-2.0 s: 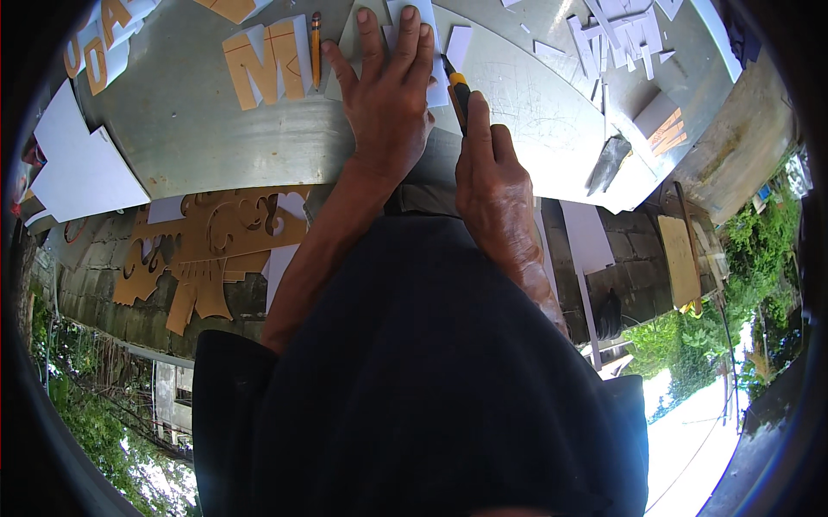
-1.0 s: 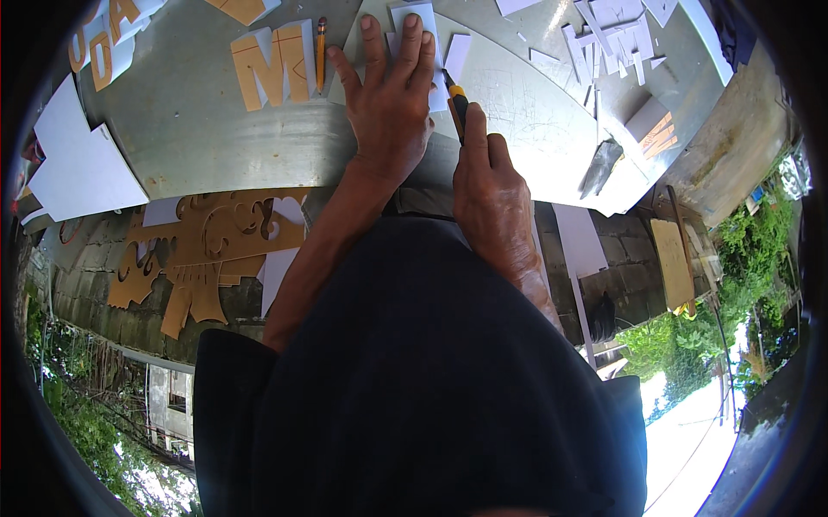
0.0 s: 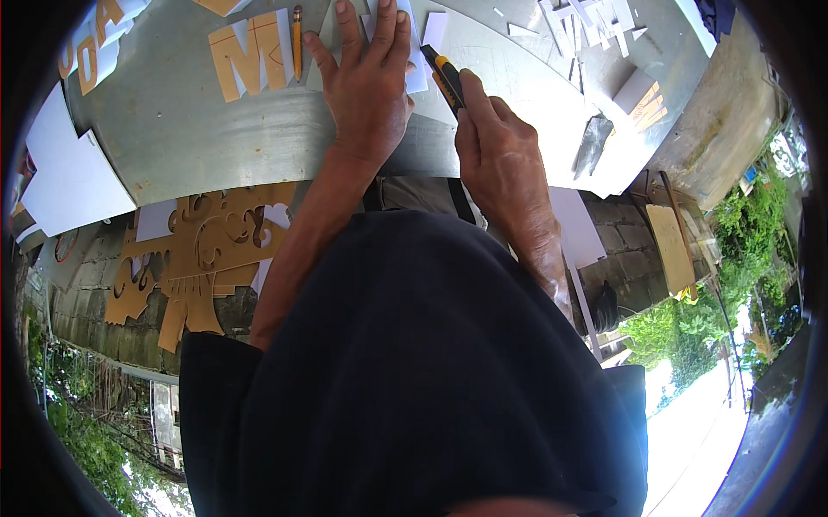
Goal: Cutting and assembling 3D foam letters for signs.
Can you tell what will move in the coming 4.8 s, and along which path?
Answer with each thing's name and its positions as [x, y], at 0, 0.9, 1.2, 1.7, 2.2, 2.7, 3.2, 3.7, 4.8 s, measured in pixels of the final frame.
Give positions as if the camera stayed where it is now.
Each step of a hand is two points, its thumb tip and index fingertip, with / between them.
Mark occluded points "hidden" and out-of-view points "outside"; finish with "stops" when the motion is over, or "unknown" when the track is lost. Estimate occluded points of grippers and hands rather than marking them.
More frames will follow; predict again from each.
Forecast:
yellow and black utility knife: [450, 84] [451, 83] [449, 85] [447, 82] [457, 87] [452, 56] [440, 56] [436, 79] [445, 81]
right hand: [464, 115]/[464, 77] [463, 117]/[472, 75] [462, 117]/[467, 78] [461, 113]/[465, 81] [478, 97]/[470, 75] [464, 96]/[476, 52] [446, 98]/[458, 52] [444, 135]/[459, 75] [457, 113]/[462, 82]

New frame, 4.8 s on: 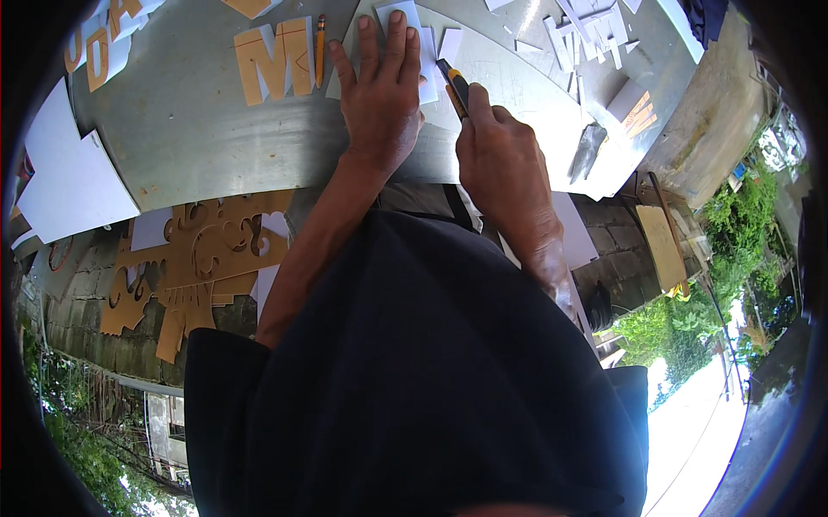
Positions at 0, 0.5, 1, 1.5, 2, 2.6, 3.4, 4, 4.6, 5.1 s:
yellow and black utility knife: [458, 93] [518, 40] [447, 27] [434, 17] [494, 32] [554, 73] [542, 78] [537, 82] [603, 100] [603, 100]
flat white foam letter W: [436, 59] [439, 64] [439, 64] [439, 64] [439, 64] [439, 64] [439, 64] [439, 64] [441, 63] [464, 79]
pale rectangular straightedge strip: [404, 36] [397, 47] [392, 33] [393, 36] [391, 23] [398, 45] [391, 19] [400, 15] [402, 5] [397, 3]
left hand: [410, 82]/[412, 34] [391, 77]/[394, 30] [412, 90]/[421, 41] [412, 86]/[426, 45] [414, 86]/[426, 45] [382, 62]/[388, 27] [376, 74]/[393, 21] [392, 51]/[397, 17] [383, 49]/[396, 2] [375, 48]/[385, 6]
right hand: [469, 123]/[473, 94] [475, 63]/[494, 71] [435, 45]/[451, 19] [446, 30]/[446, 3] [487, 60]/[497, 44] [521, 74]/[528, 89] [511, 80]/[533, 74] [510, 85]/[533, 77] [415, 77]/[440, 25] [442, 92]/[475, 46]

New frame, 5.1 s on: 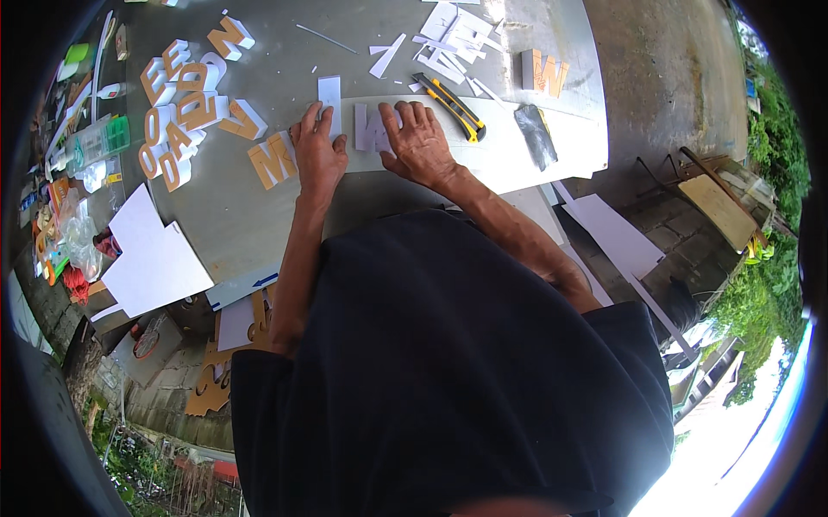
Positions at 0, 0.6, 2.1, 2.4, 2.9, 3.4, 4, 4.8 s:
flat white foam letter W: [374, 128] [494, 100] [597, 107] [601, 106] [599, 112] [597, 110] [601, 134] [555, 80]
3D letter W with brown face: [546, 74] [546, 74] [546, 74] [546, 74] [546, 74] [546, 74] [547, 74] [501, 72]
left hand: [339, 138]/[331, 109] [463, 105]/[464, 92] [557, 92]/[554, 82] [560, 98]/[563, 75] [551, 96]/[553, 70] [550, 89]/[550, 65] [556, 94]/[541, 46] [508, 69]/[515, 51]
right hand: [390, 147]/[387, 106] [484, 131]/[517, 83] [569, 123]/[562, 118] [573, 126]/[564, 121] [570, 138]/[570, 124] [554, 144]/[569, 123] [587, 138]/[570, 137] [520, 106]/[531, 79]

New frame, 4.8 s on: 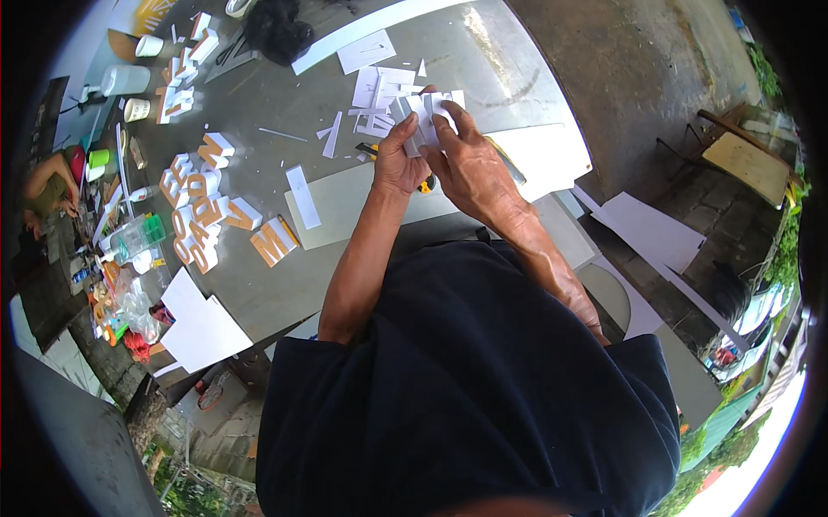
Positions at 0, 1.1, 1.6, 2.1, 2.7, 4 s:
flat white foam letter W: [435, 118] [382, 177] [383, 179] [379, 184] [390, 194] [394, 185]
3D letter W with brown face: [414, 121] [377, 183] [384, 182] [381, 187] [377, 184] [419, 189]
left hand: [415, 118]/[428, 92] [328, 199]/[387, 139] [323, 193]/[381, 144] [332, 196]/[382, 144] [365, 227]/[391, 138] [420, 196]/[394, 163]
right hand: [435, 150]/[440, 118] [409, 205]/[374, 141] [410, 212]/[373, 145] [408, 219]/[374, 146] [425, 169]/[431, 146] [440, 233]/[425, 147]

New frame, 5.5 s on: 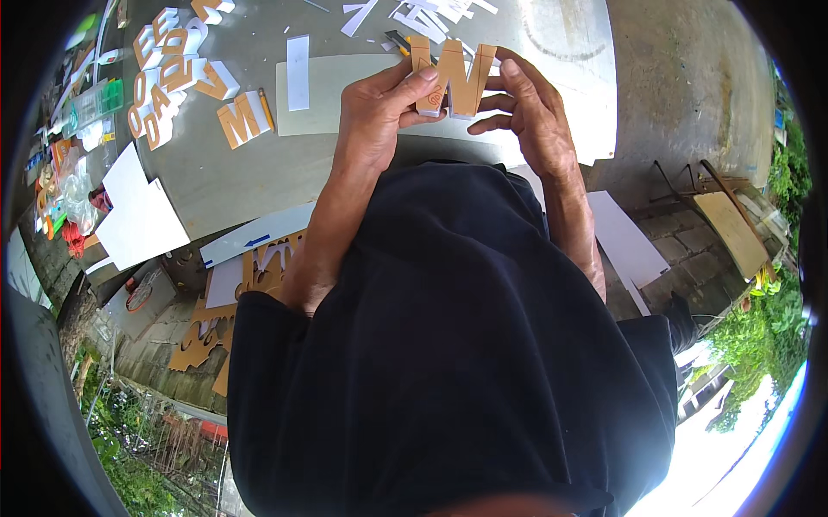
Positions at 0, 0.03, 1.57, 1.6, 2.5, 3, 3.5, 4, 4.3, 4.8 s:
flat white foam letter W: hidden hidden [472, 48] [471, 46] [469, 48] [468, 47] hidden hidden hidden [391, 57]
3D letter W with brown face: [452, 79] [452, 79] [479, 82] [477, 81] [474, 85] [473, 86] [494, 78] [475, 77] [454, 78] [399, 89]
left hand: [430, 69]/[430, 62] [430, 68]/[429, 60] [451, 122]/[417, 43] [451, 118]/[414, 38] [451, 120]/[410, 45] [455, 104]/[428, 50] [443, 93]/[437, 61] [424, 87]/[427, 68] [425, 81]/[419, 64] [394, 110]/[374, 68]
right hand: [503, 68]/[493, 61] [501, 68]/[492, 61] [492, 125]/[526, 45] [492, 123]/[526, 43] [491, 123]/[525, 46] [499, 99]/[508, 53] [539, 89]/[515, 60] [514, 79]/[497, 63] [483, 80]/[482, 62] [427, 95]/[431, 53]

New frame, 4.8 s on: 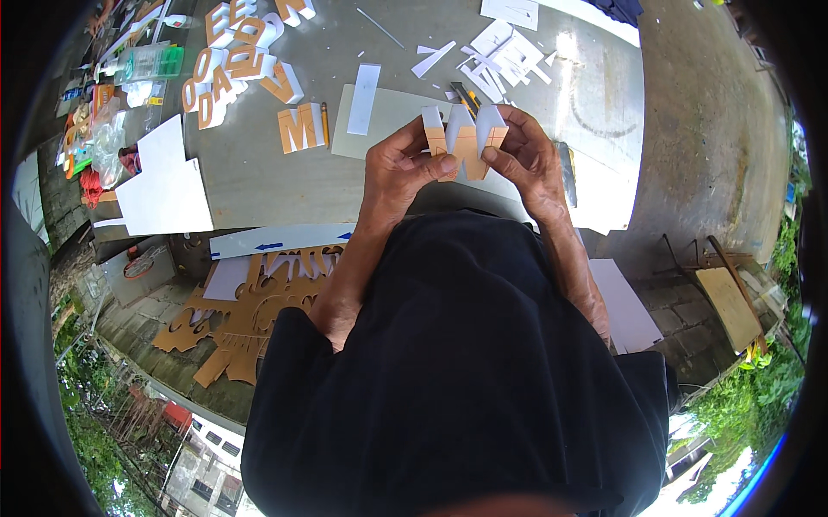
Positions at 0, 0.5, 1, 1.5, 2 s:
flat white foam letter W: [459, 110] [437, 112] [391, 155] [357, 162] [371, 161]
3D letter W with brown face: [464, 142] [448, 140] [436, 98] [391, 32] [391, 32]
left hand: [454, 159]/[440, 115] [436, 152]/[419, 118] [375, 156]/[377, 152] [338, 166]/[341, 158] [365, 159]/[365, 144]
right hand: [484, 152]/[492, 113] [462, 139]/[470, 113] [457, 88]/[458, 97] [423, 19]/[437, 28] [529, 116]/[524, 105]

